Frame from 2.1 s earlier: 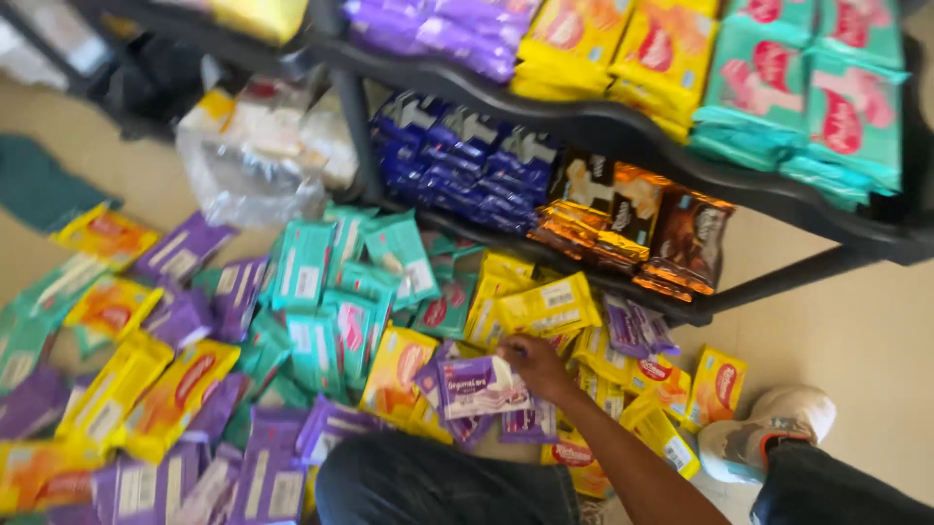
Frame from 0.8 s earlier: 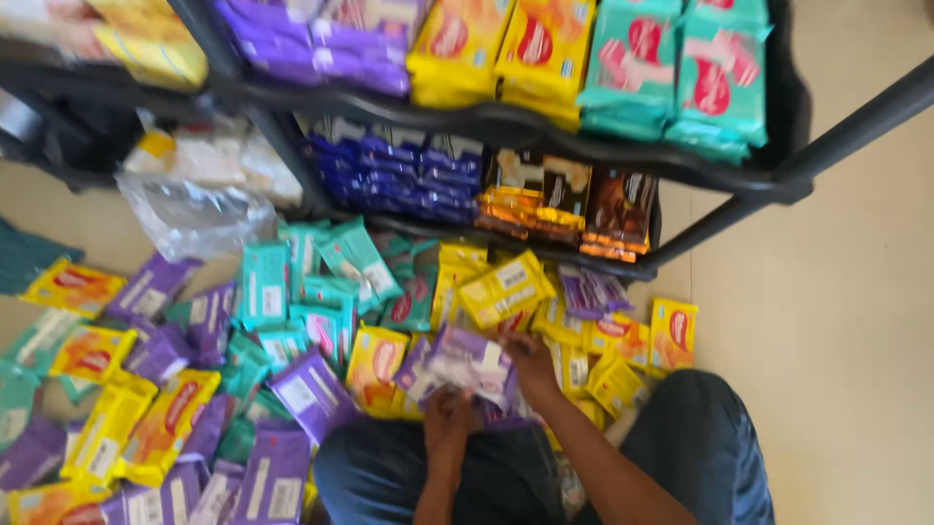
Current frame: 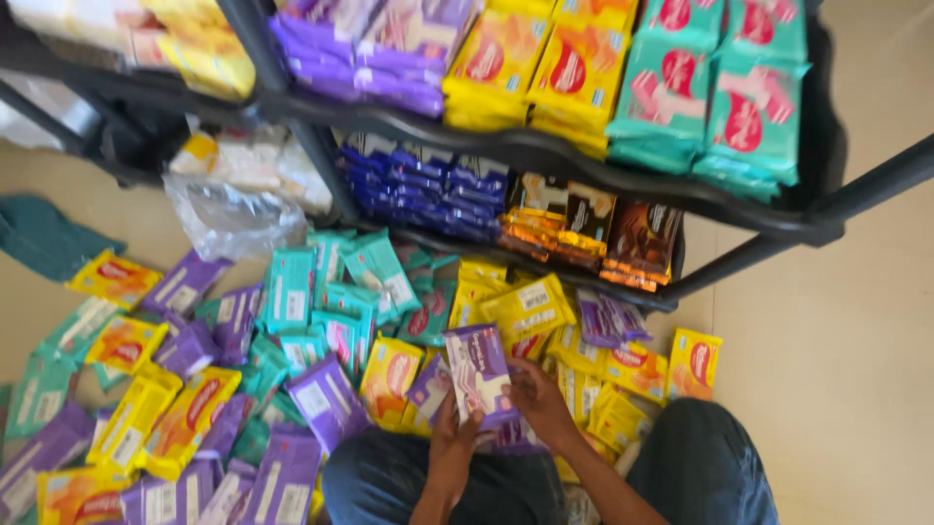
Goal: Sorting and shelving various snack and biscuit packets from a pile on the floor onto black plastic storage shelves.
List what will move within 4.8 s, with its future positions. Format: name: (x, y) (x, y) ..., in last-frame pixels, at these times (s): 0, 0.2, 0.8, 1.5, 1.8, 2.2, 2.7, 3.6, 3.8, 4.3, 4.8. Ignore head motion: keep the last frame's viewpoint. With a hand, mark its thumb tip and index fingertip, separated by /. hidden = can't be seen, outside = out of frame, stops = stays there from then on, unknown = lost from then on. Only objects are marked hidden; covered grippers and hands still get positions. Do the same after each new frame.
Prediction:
purple wafer packet: (480, 375) (480, 339) (560, 127) outside outside outside outside outside stops
purple wafer packet: (514, 435) (514, 435) (514, 435) (514, 435) (514, 435) (514, 435) (514, 435) (514, 435) (514, 435) (528, 412) (528, 409)
left hand: (479, 411)/(467, 381) (478, 379)/(448, 338) (529, 191)/(505, 114) outside outside outside outside (431, 181)/(427, 137) (467, 304)/(463, 268) (520, 440)/(506, 420) (527, 448)/(516, 418)
right hand: (505, 391)/(505, 363) (508, 366)/(514, 326) (581, 218)/(605, 129) outside outside outside outside (438, 167)/(434, 140) (474, 291)/(470, 267) (548, 415)/(547, 391) (555, 438)/(558, 413)

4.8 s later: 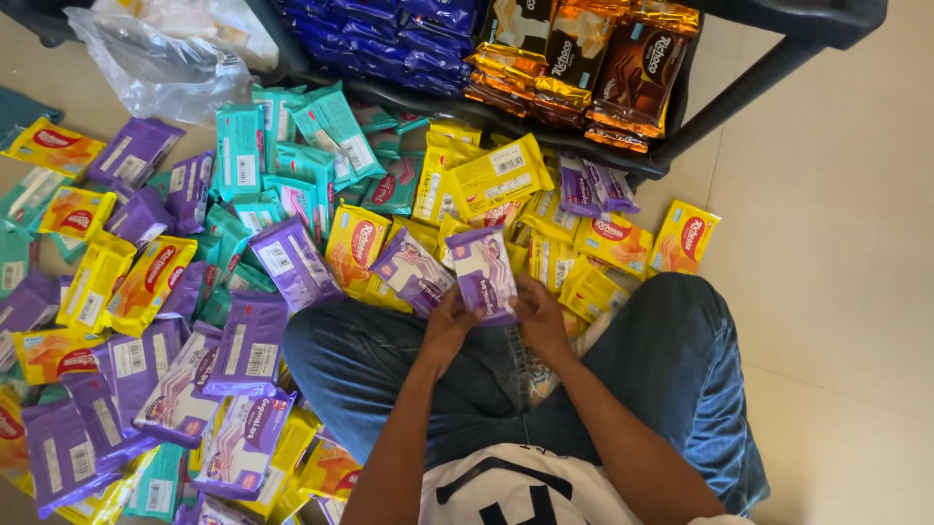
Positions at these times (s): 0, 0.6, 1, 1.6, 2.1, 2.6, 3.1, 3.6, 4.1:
purple wafer packet: (483, 274) (486, 265) (466, 249) (407, 118) outside outside outside outside outside
left hand: (482, 310)/(473, 284) (468, 301)/(470, 286) (450, 290)/(450, 269) (398, 194)/(397, 155) outside outside outside outside outside
right hand: (511, 300)/(516, 278) (500, 311)/(506, 278) (484, 310)/(488, 267) (448, 221)/(453, 156) (333, 29)/outside outside outside outside outside

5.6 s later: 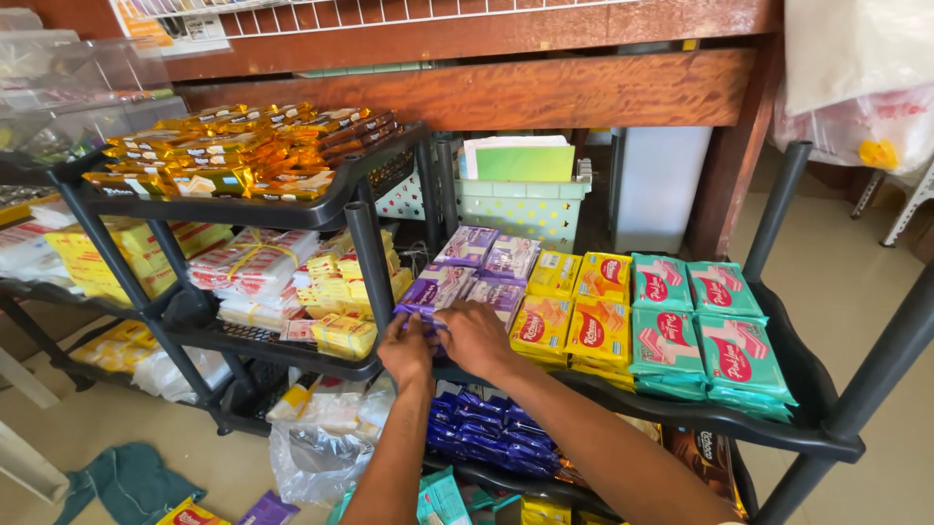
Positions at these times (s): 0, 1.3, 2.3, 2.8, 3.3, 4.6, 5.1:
left hand: (415, 314)/(412, 311) (432, 315)/(406, 310) (450, 352)/(435, 348) outside outside outside outside
right hand: (440, 329)/(434, 318) (449, 320)/(442, 316) (473, 353)/(469, 340) (566, 503)/(562, 487) outside outside outside

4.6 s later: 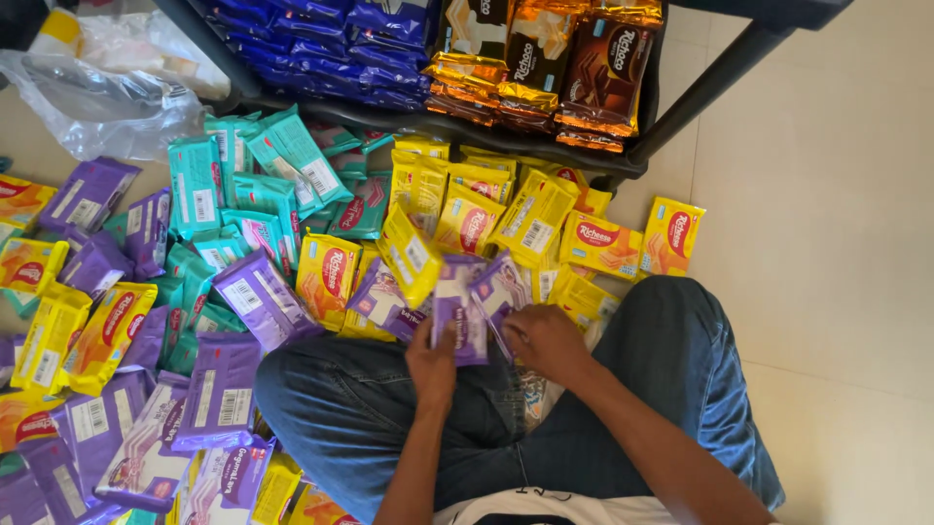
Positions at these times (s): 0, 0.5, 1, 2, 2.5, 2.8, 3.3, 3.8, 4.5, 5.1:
purple wafer packet: (460, 309) (471, 334) (456, 310) outside outside outside outside outside stops
purple wafer packet: (504, 296) (512, 337) (512, 337) (512, 337) (512, 337) (512, 337) (512, 337) (512, 337) (512, 337) (503, 336)
yellow wafer packet with barcode: (412, 255) (388, 306) stops
left hand: (452, 326)/(445, 316) (447, 352)/(437, 324) (428, 353)/(428, 320) outside outside outside outside outside (331, 89)/(360, 85) (467, 350)/(474, 344)
right hand: (507, 337)/(507, 330) (502, 313)/(500, 287) (495, 292)/(499, 266) outside outside outside outside outside (392, 13)/outside (511, 304)/(507, 289)

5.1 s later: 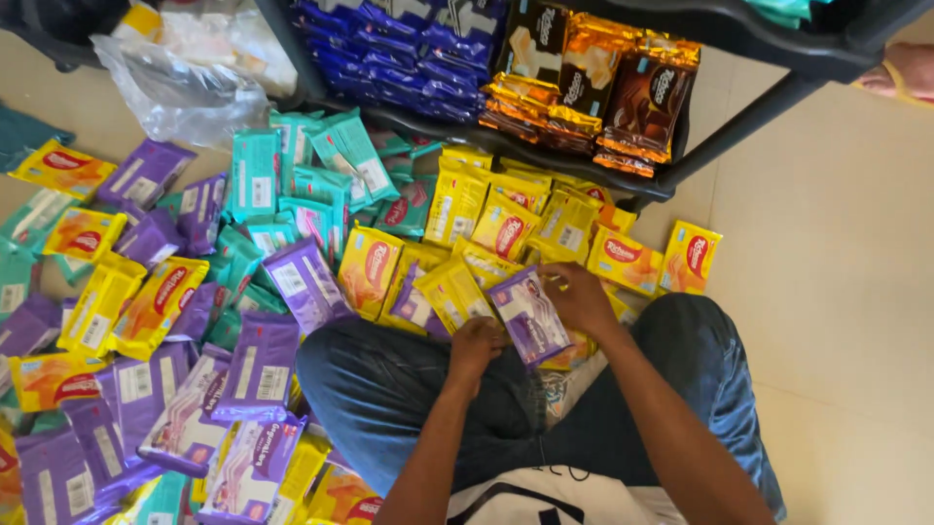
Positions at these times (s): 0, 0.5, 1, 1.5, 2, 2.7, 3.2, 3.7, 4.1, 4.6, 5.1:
purple wafer packet: (530, 314) (510, 315) (502, 295) (480, 240) (431, 24) outside outside outside outside outside outside
left hand: (492, 327)/(497, 322) (493, 326)/(495, 312) (498, 328)/(480, 286) (475, 283)/(453, 234) (415, 145)/(399, 38) outside outside outside outside outside (359, 55)/(377, 52)
right hand: (541, 283)/(538, 269) (533, 327)/(533, 298) (525, 341)/(516, 306) (513, 301)/(502, 259) (485, 161)/(476, 87) outside outside outside outside outside outside

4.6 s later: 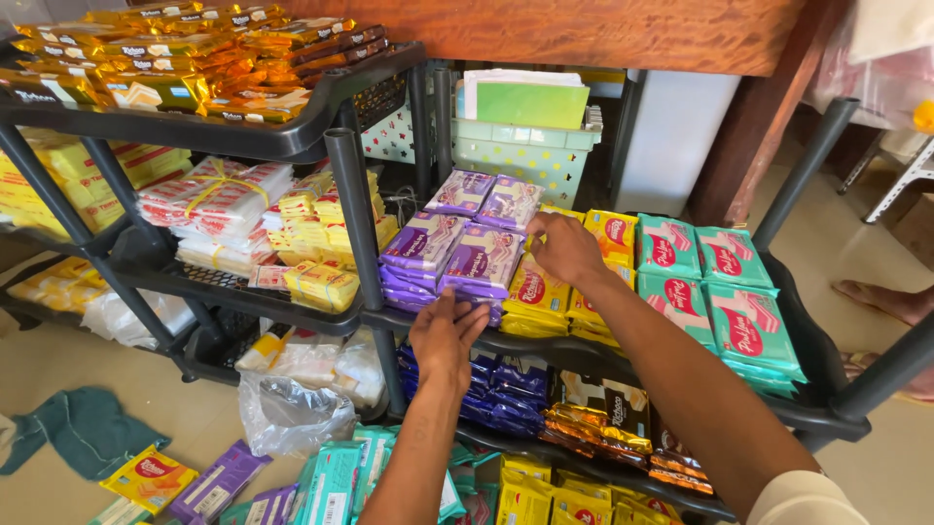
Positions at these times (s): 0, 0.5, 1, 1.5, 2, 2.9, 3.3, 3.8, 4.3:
yellow Richeese wafer packet: outside outside outside outside outside outside outside (654, 449) (639, 259)
left hand: (446, 290)/(452, 301) (495, 409)/(504, 406) outside outside outside outside outside (578, 493)/(583, 467) (572, 298)/(585, 294)
right hand: (534, 243)/(532, 233) (545, 356)/(545, 341) outside outside outside outside outside (651, 445)/(637, 416) (621, 297)/(619, 271)

